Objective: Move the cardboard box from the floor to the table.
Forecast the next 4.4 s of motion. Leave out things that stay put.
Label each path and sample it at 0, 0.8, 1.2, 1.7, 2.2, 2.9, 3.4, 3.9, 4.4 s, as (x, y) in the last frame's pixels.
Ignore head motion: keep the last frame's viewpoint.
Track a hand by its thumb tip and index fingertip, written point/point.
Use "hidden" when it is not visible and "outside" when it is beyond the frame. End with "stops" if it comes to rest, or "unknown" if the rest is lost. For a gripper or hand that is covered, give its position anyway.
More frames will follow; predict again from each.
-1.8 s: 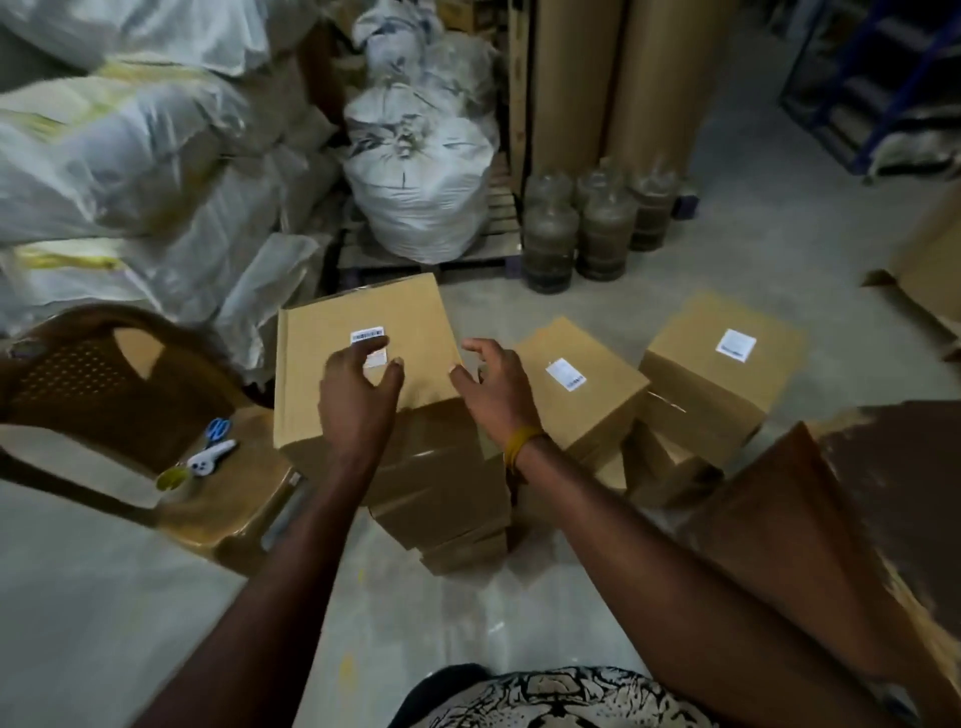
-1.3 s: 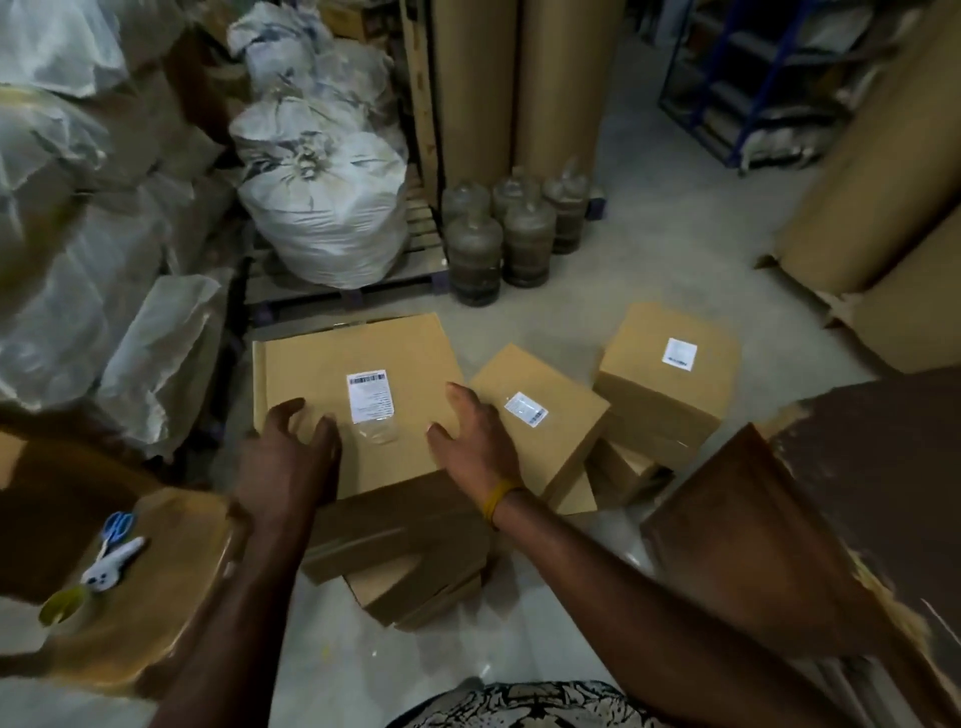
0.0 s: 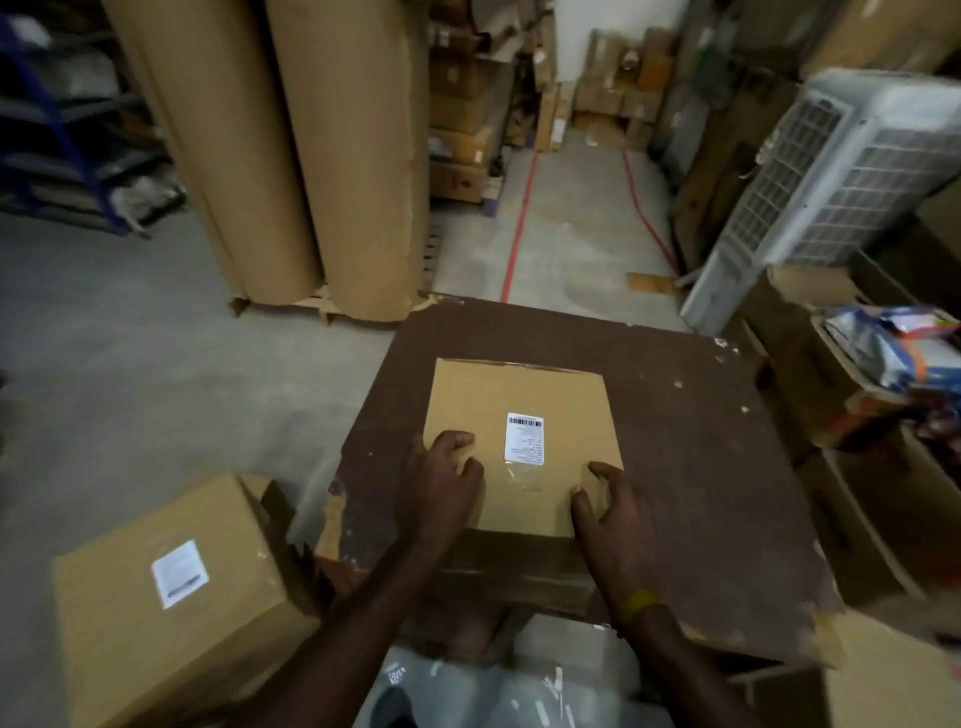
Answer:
brown cardboard box: (521, 459) (519, 458) (523, 453) (542, 453) (561, 478) (582, 492) stops
white barcode label with clear tape: (524, 440) (529, 432) (529, 432) (557, 427) (575, 450) (579, 459) stops
left hand: (473, 460)/(473, 436) (506, 396)/(504, 371) (508, 405)/(496, 372) (483, 474)/(496, 424) (537, 400)/(546, 365) (548, 411)/(567, 392) stops
right hand: (574, 489)/(589, 466) (542, 414)/(562, 394) (541, 402)/(557, 379) (589, 403)/(621, 385) (563, 526)/(605, 565) (587, 440)/(592, 431) (583, 441)/(586, 418) (581, 439)/(599, 416) (581, 437)/(592, 412)

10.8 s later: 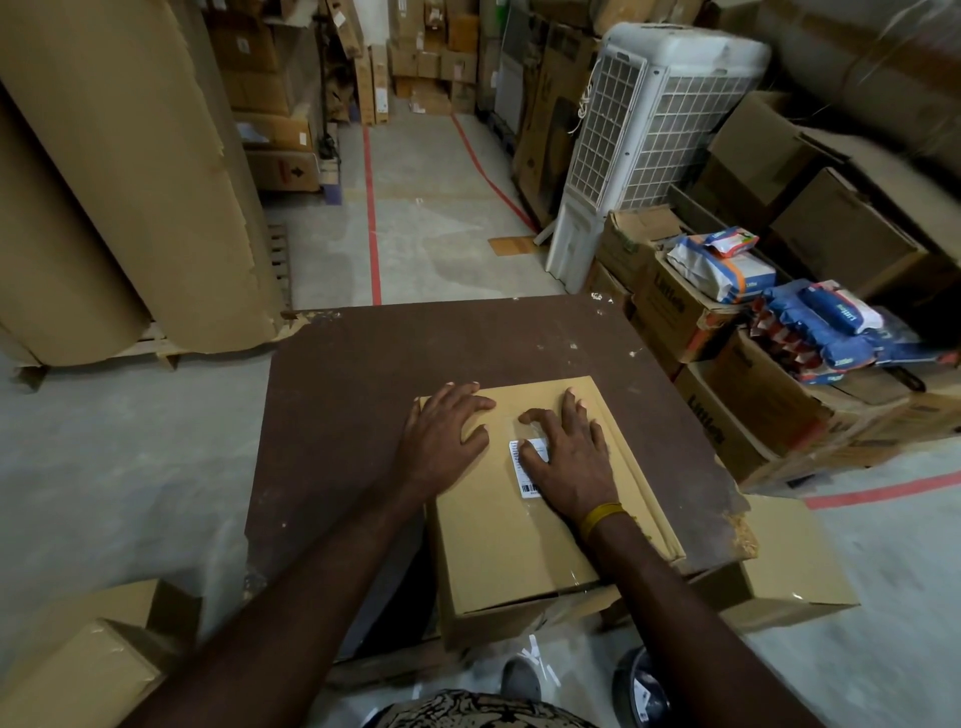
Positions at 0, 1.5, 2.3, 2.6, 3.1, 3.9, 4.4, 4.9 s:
white barcode label with clear tape: (526, 468) (526, 468) (526, 468) (528, 468) (534, 464) (548, 463) (552, 464) (557, 470)
left hand: (483, 428)/(491, 400) (483, 428)/(491, 400) (483, 427)/(491, 400) (483, 427)/(491, 401) (483, 427)/(491, 401) (530, 465)/(524, 471) (536, 465)/(532, 475) (549, 462)/(549, 474)
right hand: (522, 443)/(526, 418) (523, 443)/(522, 408) (526, 431)/(524, 418) (532, 423)/(530, 425) (552, 439)/(545, 437) (556, 464)/(594, 402) (557, 468)/(578, 416) (561, 472)/(573, 417)

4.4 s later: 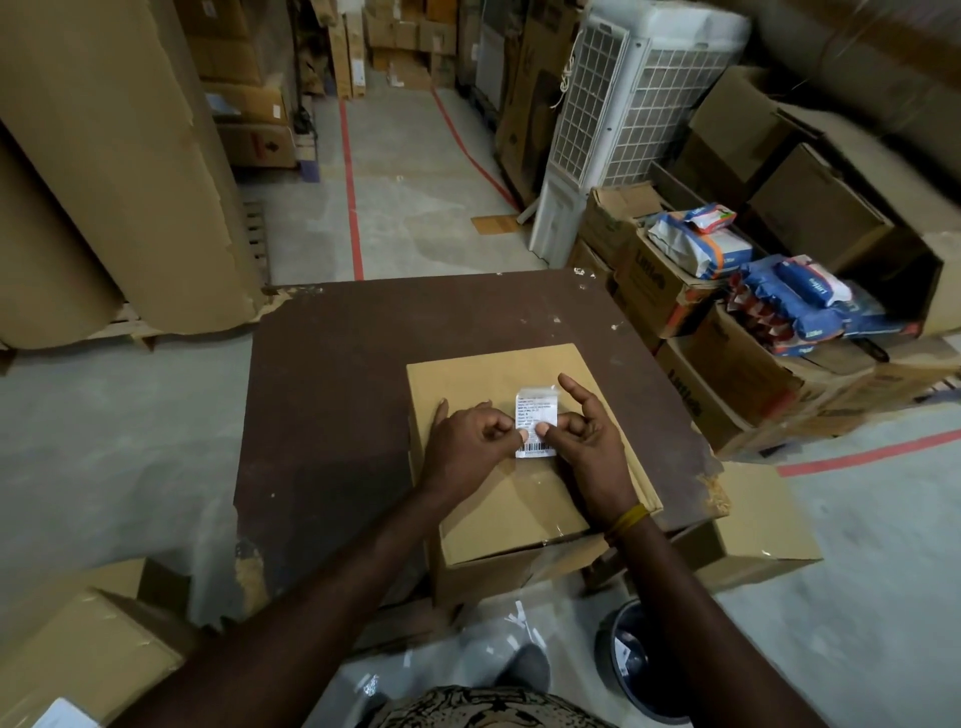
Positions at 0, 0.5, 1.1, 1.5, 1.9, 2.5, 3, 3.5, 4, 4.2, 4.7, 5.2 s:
white barcode label with clear tape: (536, 423) (540, 428) (459, 399) (477, 403) (474, 400) (483, 407) stops
left hand: (520, 423)/(516, 434) (533, 419)/(533, 432) (448, 397)/(468, 393) (466, 402)/(474, 399) (465, 402)/(458, 379) (473, 404)/(477, 397) (468, 407)/(476, 399) (473, 405)/(481, 399) stops
right hand: (540, 427)/(560, 377) (544, 429)/(555, 378) (527, 500)/(513, 443) (512, 468)/(507, 413) (504, 443)/(500, 398) (526, 479)/(514, 432) (532, 478)/(515, 427) (541, 489)/(518, 430) (539, 498)/(514, 439) (525, 460)/(505, 409) (515, 455)/(501, 407) (523, 451)/(508, 404)

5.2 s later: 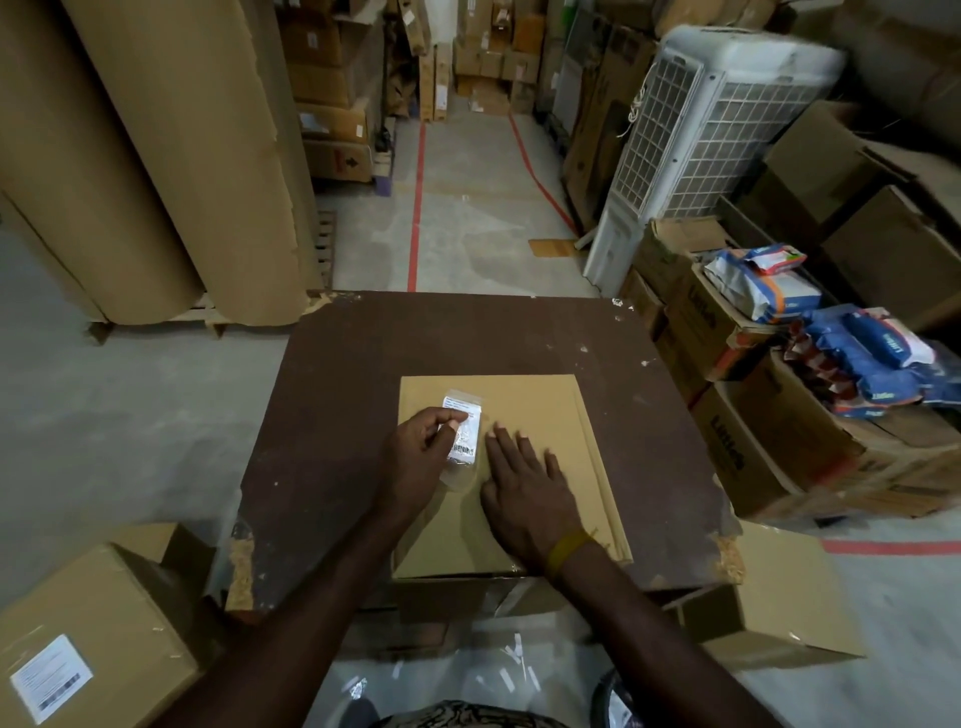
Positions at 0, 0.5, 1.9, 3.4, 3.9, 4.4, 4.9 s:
right hand: (487, 477)/(491, 428) (486, 469)/(494, 427) (486, 493)/(485, 441) (489, 481)/(485, 431) (510, 480)/(501, 431) (510, 513)/(505, 463) (484, 533)/(482, 492)

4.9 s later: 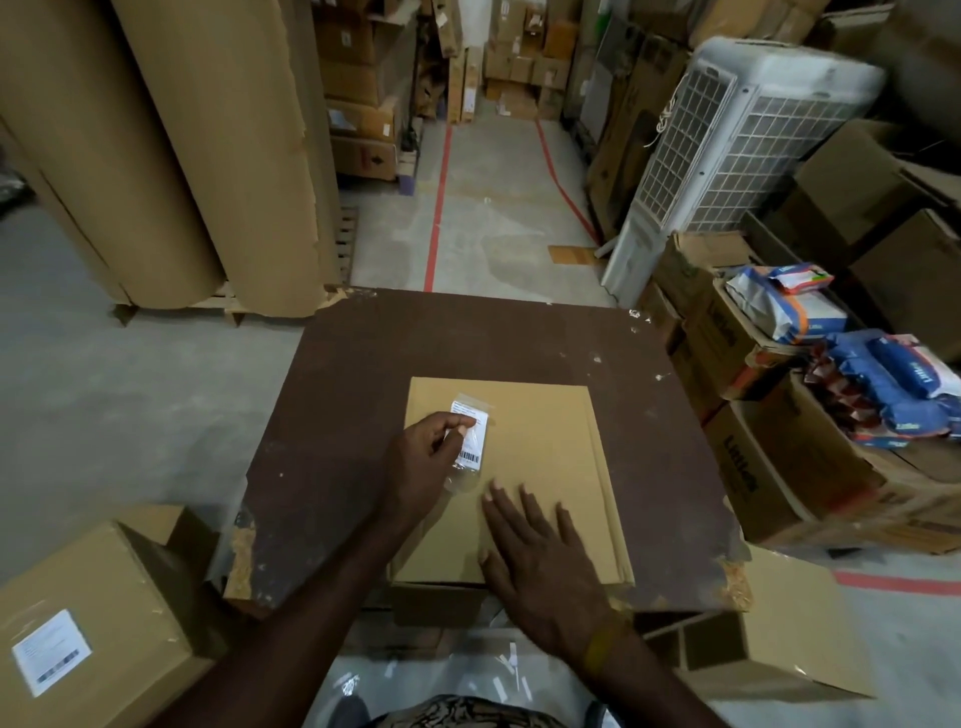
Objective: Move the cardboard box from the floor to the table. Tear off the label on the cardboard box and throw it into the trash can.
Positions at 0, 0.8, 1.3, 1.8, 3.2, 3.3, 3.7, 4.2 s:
brown cardboard box: (505, 486) (505, 486) (505, 486) (505, 486) (657, 588) (700, 623) (920, 707) (932, 597)
white barcode label with clear tape: (468, 435) (470, 437) (469, 436) (470, 437) (648, 585) (686, 616) (903, 666) (951, 569)
left hand: (460, 431)/(472, 425) (460, 433)/(471, 427) (461, 431)/(472, 426) (460, 431)/(470, 426) (641, 588)/(655, 574) (679, 613)/(692, 599) (909, 675)/(868, 609) (957, 569)/(932, 548)
right hand: (484, 541)/(485, 499) (485, 559)/(489, 527) (500, 543)/(484, 506) (535, 473)/(523, 430) (749, 649)/(803, 599) (799, 699)/(853, 652) outside outside

